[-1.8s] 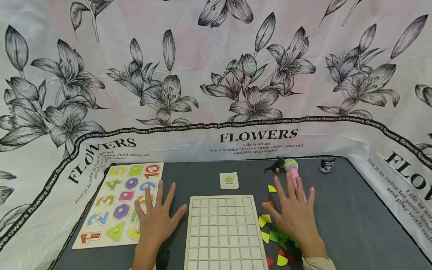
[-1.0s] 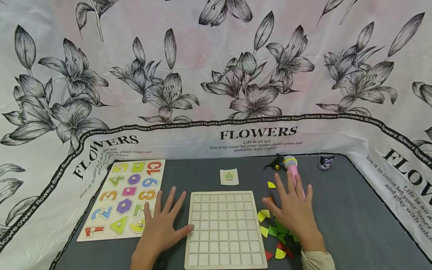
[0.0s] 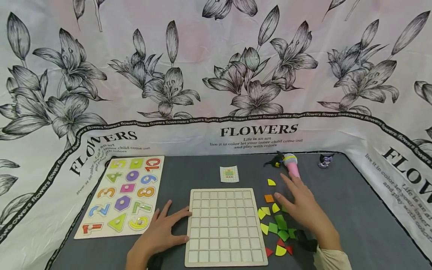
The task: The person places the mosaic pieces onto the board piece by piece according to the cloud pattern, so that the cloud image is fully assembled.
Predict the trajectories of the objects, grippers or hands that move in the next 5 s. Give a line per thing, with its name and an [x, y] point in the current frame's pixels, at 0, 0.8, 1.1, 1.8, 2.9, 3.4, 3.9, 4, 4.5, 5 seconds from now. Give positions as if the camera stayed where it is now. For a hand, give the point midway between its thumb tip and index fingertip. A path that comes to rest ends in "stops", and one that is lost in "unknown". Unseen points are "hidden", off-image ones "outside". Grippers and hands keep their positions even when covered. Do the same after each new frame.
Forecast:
orange square mosaic tile: [269, 198] [269, 198] [269, 198] [266, 196] [228, 190] [223, 192] [222, 194] stops
right hand: [280, 184] [271, 195] [270, 198] [268, 193] [232, 187] [227, 189] [225, 191] stops

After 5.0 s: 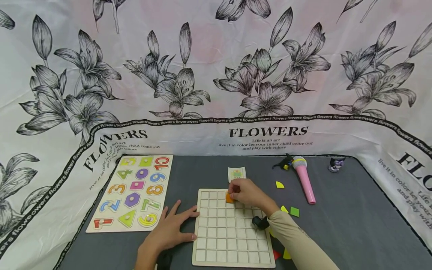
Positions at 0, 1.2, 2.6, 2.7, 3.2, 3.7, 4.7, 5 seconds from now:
yellow quarter-circle mosaic tile: [279, 184] hidden [270, 187] [266, 189] [247, 198] [240, 202] stops
right hand: [233, 195] [261, 183] [273, 185] [268, 186] [250, 194] [243, 199] [247, 197] [258, 197]

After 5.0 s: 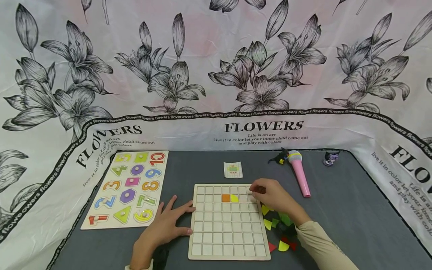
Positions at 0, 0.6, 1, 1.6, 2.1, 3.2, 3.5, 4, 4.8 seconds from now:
yellow quarter-circle mosaic tile: [269, 207] [269, 207] [271, 203] [259, 198] [246, 202] [243, 207] stops
right hand: [254, 192] [268, 206] [269, 204] [263, 197] [252, 200] [247, 206] [248, 206] [255, 196] [280, 203]

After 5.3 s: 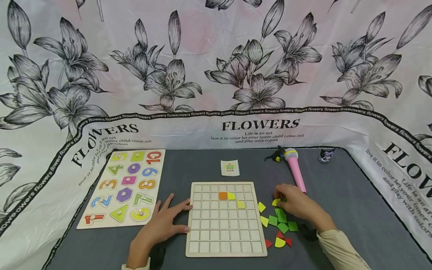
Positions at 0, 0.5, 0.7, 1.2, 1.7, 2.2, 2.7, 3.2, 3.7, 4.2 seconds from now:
yellow quarter-circle mosaic tile: [276, 202] [265, 199] [259, 201] [249, 206] [245, 214] stops
right hand: [277, 201] [264, 199] [261, 200] [252, 204] [247, 208] [244, 208] [244, 209] [251, 203] [261, 205] [263, 209]

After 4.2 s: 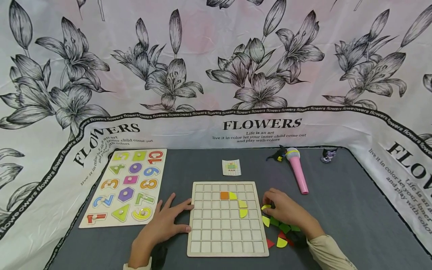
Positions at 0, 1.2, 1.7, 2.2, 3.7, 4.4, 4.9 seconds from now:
yellow quarter-circle mosaic tile: [266, 207] [242, 192] [228, 191] hidden [216, 196] stops
right hand: [265, 209] [244, 189] [231, 188] unknown

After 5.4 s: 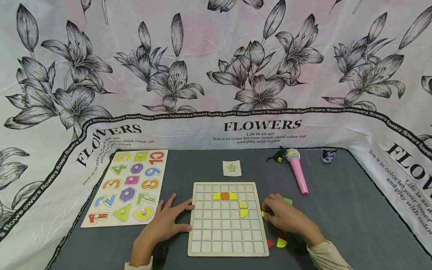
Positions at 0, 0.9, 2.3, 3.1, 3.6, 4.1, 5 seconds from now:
yellow quarter-circle mosaic tile: [264, 214] [245, 204] [207, 205] stops
right hand: [264, 215] [248, 200] [212, 202] [213, 203] [225, 204] [246, 207] [278, 241]

